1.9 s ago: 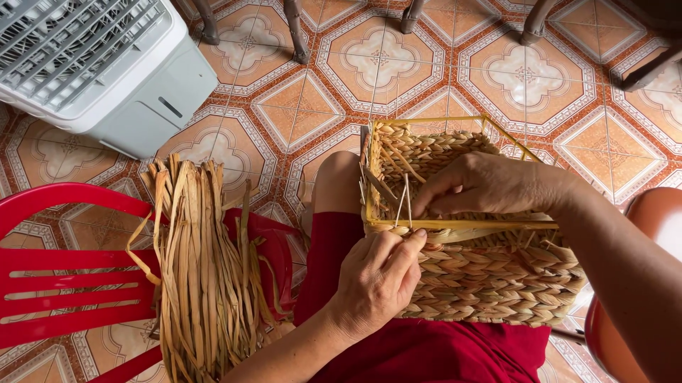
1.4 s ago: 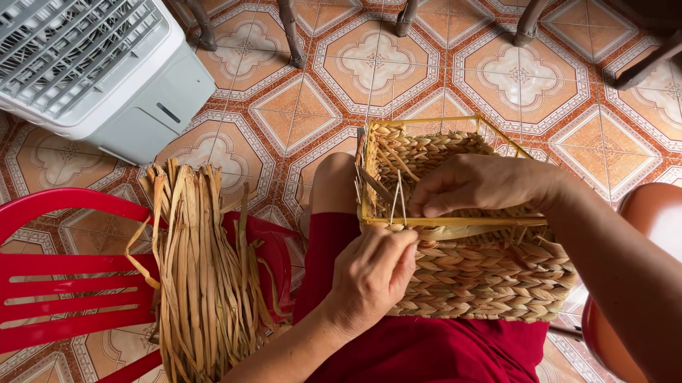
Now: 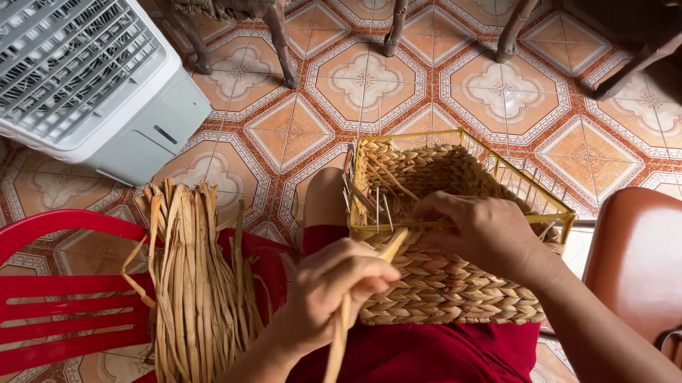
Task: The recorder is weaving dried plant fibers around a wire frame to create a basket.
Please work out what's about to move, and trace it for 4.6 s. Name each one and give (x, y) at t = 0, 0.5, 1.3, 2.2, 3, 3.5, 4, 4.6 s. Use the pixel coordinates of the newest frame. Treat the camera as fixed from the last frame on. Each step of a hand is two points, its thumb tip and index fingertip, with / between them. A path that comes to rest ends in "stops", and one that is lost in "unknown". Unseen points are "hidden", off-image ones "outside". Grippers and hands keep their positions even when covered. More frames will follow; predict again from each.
dried fiber strand: (350, 298) (368, 261) (511, 194) (491, 169) (414, 162) (427, 177) (409, 199) (419, 201)
left hand: (387, 277)/(392, 265) (412, 231)/(422, 225) (419, 218)/(411, 214) (412, 214)/(406, 213) (387, 213)/(384, 214) (399, 200)/(395, 203) (402, 205)/(392, 212) (421, 232)/(403, 218)
right hand: (416, 244)/(416, 202) (415, 232)/(417, 211) (438, 202)/(436, 196) (436, 183)/(445, 171) (472, 138)/(468, 147) (554, 168)/(539, 169) (553, 270)/(529, 249) (539, 289)/(518, 267)

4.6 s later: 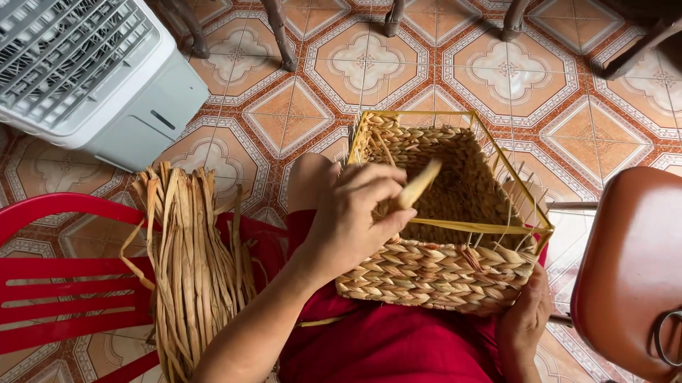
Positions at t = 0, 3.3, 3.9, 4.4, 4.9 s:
woven basket with yellow wire frame: (439, 215) (434, 214) (434, 214) (434, 214) (431, 233)
metal scissors: (669, 335) (669, 335) (669, 335) outside (591, 313)
dried fiber strand: (416, 187) (371, 272) stops
dried fiber strand with dark tip: hidden (246, 244) (448, 283) (297, 189) (387, 177)
left hand: (417, 219)/(400, 205) (224, 289)/(241, 293) (407, 316)/(418, 307) (312, 220)/(322, 211) (396, 199)/(389, 197)
right hand: (540, 278)/(520, 256) (520, 297)/(517, 260) (623, 317)/(630, 299) outside unknown

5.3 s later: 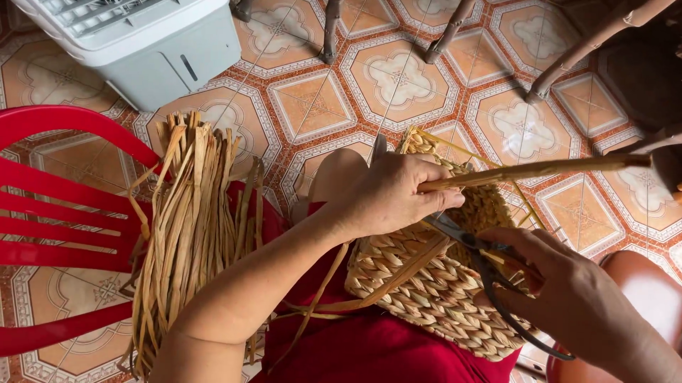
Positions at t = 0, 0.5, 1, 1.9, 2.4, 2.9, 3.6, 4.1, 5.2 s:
woven basket with yellow wire frame: (445, 250) (445, 250) (459, 236) (482, 236) (488, 234) (490, 237) (472, 231) (482, 235) (466, 227)
metal scissors: (474, 245) (473, 246) (407, 282) (411, 250) (440, 298) (638, 374) (668, 364) stops
dried fiber strand with dark tip: (448, 183) (426, 152) (403, 192) (428, 198) (419, 199) (399, 153) hidden hidden (559, 312)
left hand: (459, 201)/(453, 199) (434, 166)/(427, 168) (412, 217)/(405, 207) (416, 209)/(417, 191) (430, 215)/(435, 202) (408, 169)/(409, 181) (494, 313)/(497, 293) (496, 289)/(514, 283) (474, 248)/(487, 234)
right hand: (481, 296)/(484, 235) (490, 292)/(487, 242) (432, 320)/(418, 258) (412, 272)/(416, 226) (452, 331)/(467, 278) (612, 370)/(618, 369) unknown

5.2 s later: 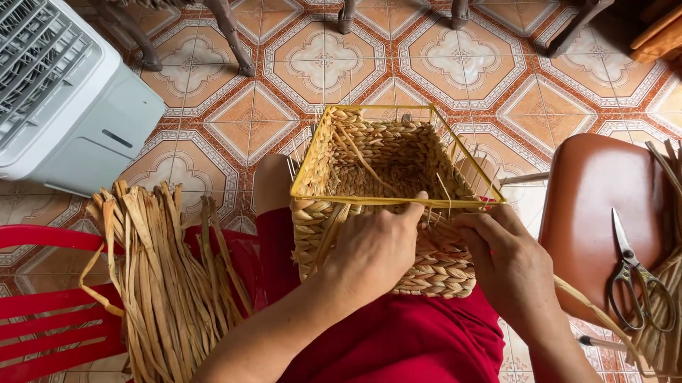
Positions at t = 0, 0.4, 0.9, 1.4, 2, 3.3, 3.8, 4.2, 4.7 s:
dried fiber strand with dark tip: (501, 250) (477, 237) (409, 222) (407, 223) (481, 241) (478, 254) (490, 242) (461, 211) (471, 252)
left hand: (403, 217)/(414, 198) (400, 223)/(393, 226) (359, 235)/(351, 240) (339, 276)/(334, 279) (420, 234)/(450, 228) (436, 226)/(439, 227) (444, 242)/(445, 231) (436, 222)/(441, 209) (444, 223)/(468, 213)
right hand: (466, 232)/(459, 222) (462, 238)/(470, 227) (439, 230)/(446, 222) (444, 235)/(452, 219) (448, 276)/(446, 257) (457, 239)/(466, 233) (480, 241)/(488, 228) (457, 229)/(455, 213) (475, 243)/(485, 226)

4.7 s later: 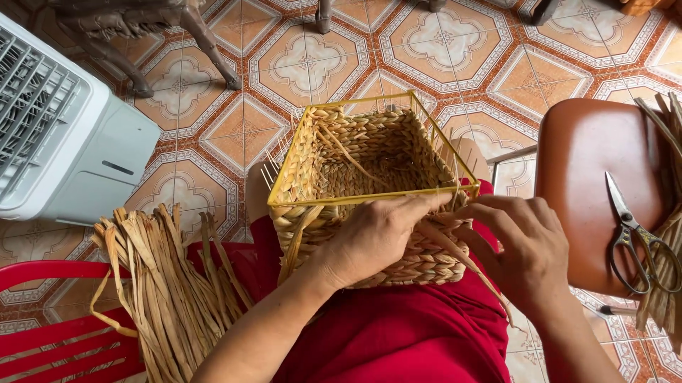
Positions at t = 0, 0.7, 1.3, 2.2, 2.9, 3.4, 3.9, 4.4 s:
woven basket with yellow wire frame: (373, 191) (369, 190) (370, 191) (361, 191) stops
dried fiber strand with dark tip: (453, 239) (453, 220) (471, 210) (470, 213) (474, 222) (457, 209) (473, 233) (470, 235)
left hand: (422, 214)/(443, 201) (433, 220)/(436, 202) (454, 225)/(450, 215) (453, 218)/(461, 202) (454, 227)/(454, 192) (451, 227)/(441, 218) (457, 211)/(451, 201) (449, 213)/(448, 204)
right hand: (458, 229)/(465, 212) (475, 227)/(480, 217) (488, 225)/(488, 209) (484, 229)/(493, 208) (482, 240)/(486, 225) (461, 210)/(464, 198) (476, 199)/(479, 186) (472, 205)/(473, 193)

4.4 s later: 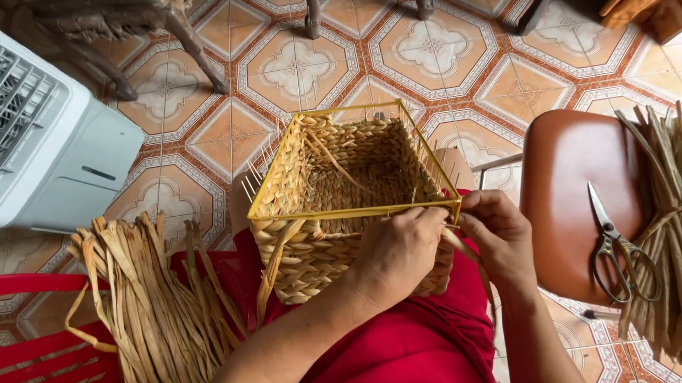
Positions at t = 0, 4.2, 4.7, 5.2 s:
woven basket with yellow wire frame: (354, 202) (341, 204) (344, 209) (345, 214)
dried fiber strand with dark tip: (464, 247) (464, 260) (467, 269) (469, 277)
left hand: (441, 226)/(441, 216) (431, 237)/(427, 215) (426, 233)/(417, 231) (435, 233)/(425, 242)
right hand: (466, 214)/(466, 202) (608, 281)/(607, 261) (458, 229)/(451, 219) (460, 234)/(459, 218)

